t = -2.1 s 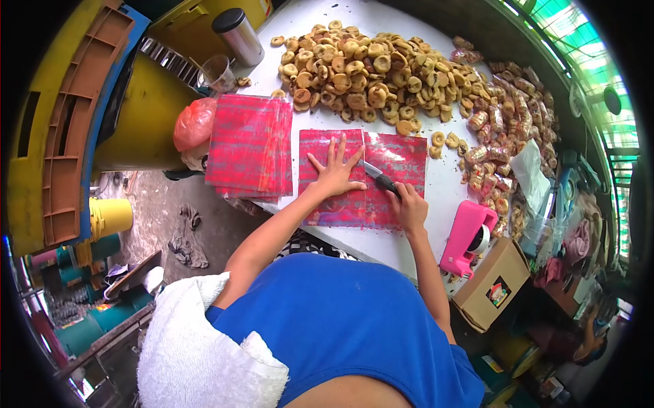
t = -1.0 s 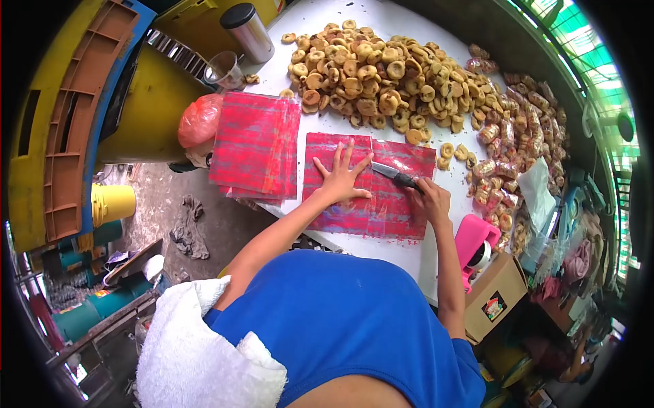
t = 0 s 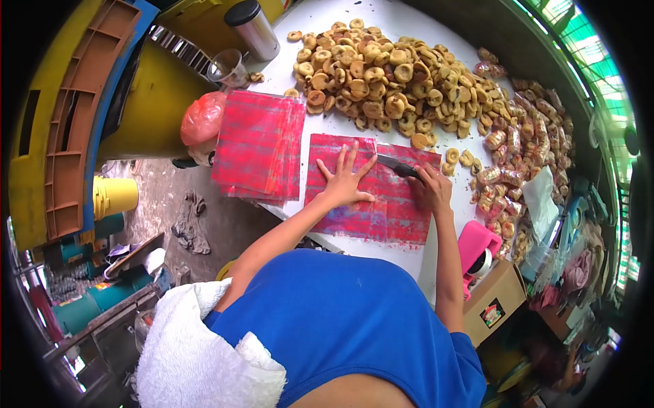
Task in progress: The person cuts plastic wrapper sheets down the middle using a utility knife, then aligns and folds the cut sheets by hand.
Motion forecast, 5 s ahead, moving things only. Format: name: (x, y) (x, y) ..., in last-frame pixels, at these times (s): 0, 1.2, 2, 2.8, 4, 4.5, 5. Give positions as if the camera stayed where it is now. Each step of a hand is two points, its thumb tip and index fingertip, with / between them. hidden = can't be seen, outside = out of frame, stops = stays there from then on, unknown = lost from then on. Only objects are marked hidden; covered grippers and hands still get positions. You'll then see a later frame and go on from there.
black-handled knife: (398, 166) (397, 151) (455, 213) stops
red patterned plastic wrapper sheets: hidden (341, 184) (340, 183) (254, 141) (250, 146) stops
red patterned plastic wrapper sheets: (401, 196) (401, 196) (401, 196) (401, 196) (375, 218) (370, 225) (367, 218)
right hand: (412, 180)/(417, 168) (411, 162)/(415, 152) (381, 198)/(397, 189) (386, 194)/(400, 188) (423, 202)/(433, 198) (423, 212)/(431, 210) (421, 206)/(434, 203)

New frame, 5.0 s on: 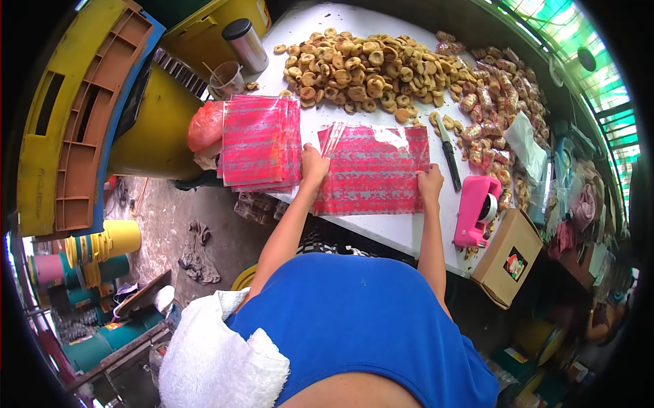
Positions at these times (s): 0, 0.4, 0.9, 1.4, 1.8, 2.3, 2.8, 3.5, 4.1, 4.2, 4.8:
red patterned plastic wrapper sheets: (372, 169) (373, 169) (372, 166) (372, 167) (372, 167) (373, 167) (348, 165) (372, 167) (371, 168) (371, 168) (353, 163)
left hand: (325, 159)/(309, 143) (325, 156)/(319, 154) (323, 160)/(315, 136) (323, 158)/(313, 136) (322, 158)/(311, 136) (323, 159)/(314, 136) (325, 151)/(315, 139) (320, 157)/(312, 135) (319, 159)/(312, 136) (319, 159)/(313, 136) (343, 158)/(333, 145)
right hand: (418, 171)/(429, 166) (416, 176)/(426, 172) (416, 187)/(430, 174) (409, 191)/(429, 172) (410, 188)/(426, 170) (423, 187)/(432, 174) (329, 185)/(326, 173) (426, 186)/(433, 177) (415, 194)/(430, 182) (416, 194)/(429, 183) (339, 177)/(338, 173)

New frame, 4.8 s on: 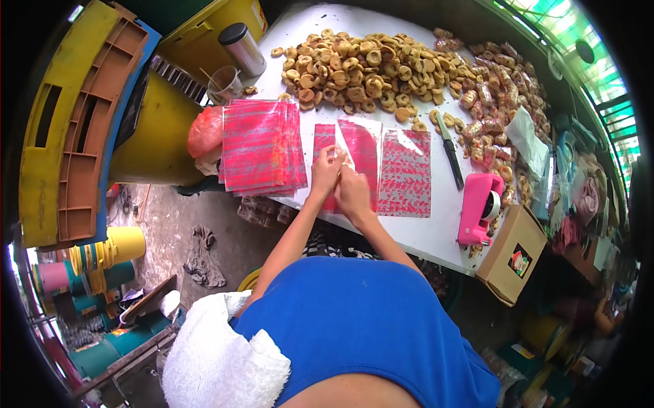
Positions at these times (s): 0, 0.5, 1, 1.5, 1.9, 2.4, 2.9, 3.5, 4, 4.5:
black-handled knife: (449, 147) (449, 147) (449, 147) (449, 147) (449, 147) (447, 142) (393, 247) (376, 248) stops
left hand: (344, 160)/(334, 147) (323, 170)/(313, 153) (314, 174)/(313, 156) (314, 174)/(312, 157) (359, 192)/(363, 156) (369, 198)/(372, 163) (372, 198)/(371, 162) unknown
right hand: (341, 179)/(339, 175) (362, 178)/(360, 164) (357, 181)/(359, 161) (358, 180)/(365, 158) (357, 182)/(367, 157) (455, 171)/(464, 155) (398, 271)/(404, 260) (381, 274)/(388, 261) (378, 265)/(385, 254) (379, 272)/(388, 261)

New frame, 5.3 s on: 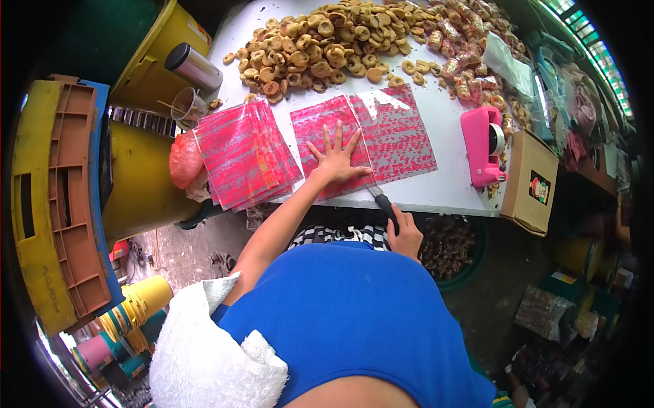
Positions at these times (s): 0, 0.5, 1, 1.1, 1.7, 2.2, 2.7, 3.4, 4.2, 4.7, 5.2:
black-handled knife: (382, 201) (383, 199) (390, 200) (391, 201) (397, 201) (402, 195) (399, 189) (403, 184) (399, 179) (400, 170) (400, 163)
right hand: (390, 220)/(394, 205) (388, 215)/(394, 202) (400, 217)/(405, 206) (399, 217)/(404, 206) (405, 216)/(410, 206) (412, 211)/(416, 199) (410, 204)/(413, 193) (416, 200)/(418, 186) (413, 194)/(413, 180) (417, 184)/(418, 171) (417, 175)/(418, 163)

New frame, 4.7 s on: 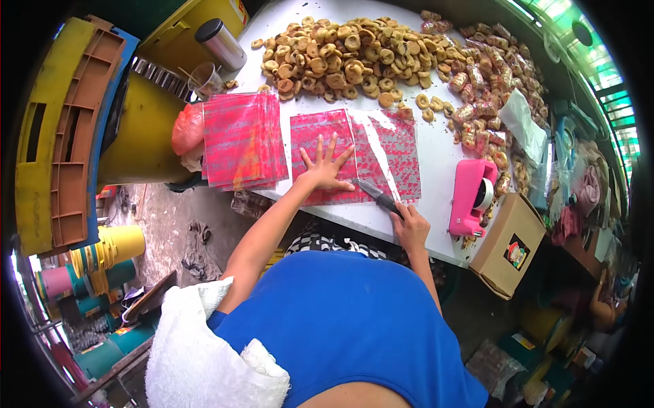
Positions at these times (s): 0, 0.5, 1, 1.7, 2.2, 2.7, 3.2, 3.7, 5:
black-handled knife: (380, 198) (382, 192) (382, 185) (381, 175) (377, 169) (376, 171) (381, 163) (377, 153) (375, 140)
right hand: (393, 215)/(397, 203) (396, 207)/(400, 196) (394, 199)/(397, 187) (397, 192)/(400, 180) (391, 185)/(394, 174) (388, 184)/(391, 173) (398, 178)/(400, 165) (394, 168)/(396, 154) (389, 153)/(391, 141)

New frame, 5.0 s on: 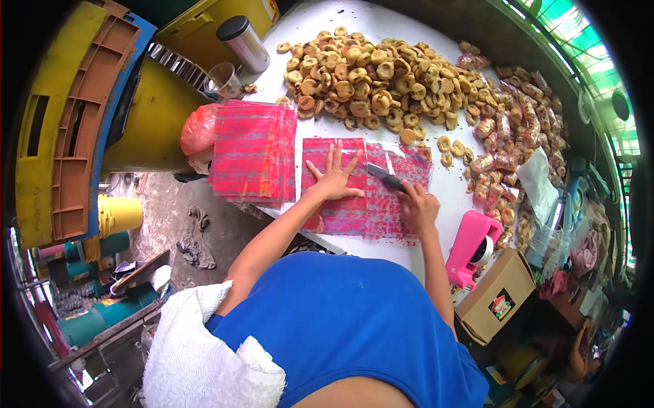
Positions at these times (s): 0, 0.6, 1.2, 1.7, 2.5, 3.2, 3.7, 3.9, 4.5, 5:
black-handled knife: (388, 178) (393, 165) (387, 154) (431, 162) (439, 196) (439, 196) (439, 196) (439, 196) (439, 196) (444, 190)
red patterned plastic wrapper sheets: (333, 186) (333, 186) (333, 186) (333, 186) (336, 187) (282, 174) (246, 150) stops
red patterned plastic wrapper sheets: (393, 196) (393, 196) (393, 196) (393, 196) (393, 196) (393, 196) (360, 188) (365, 187) (365, 200) (368, 197)
right hand: (400, 195)/(405, 183) (407, 180)/(411, 169) (401, 166)/(404, 155) (437, 182)/(443, 170) (405, 219)/(434, 217) (403, 214)/(427, 207) (405, 212)/(433, 212) (412, 210)/(428, 211) (408, 231)/(413, 228) (445, 208)/(458, 200)

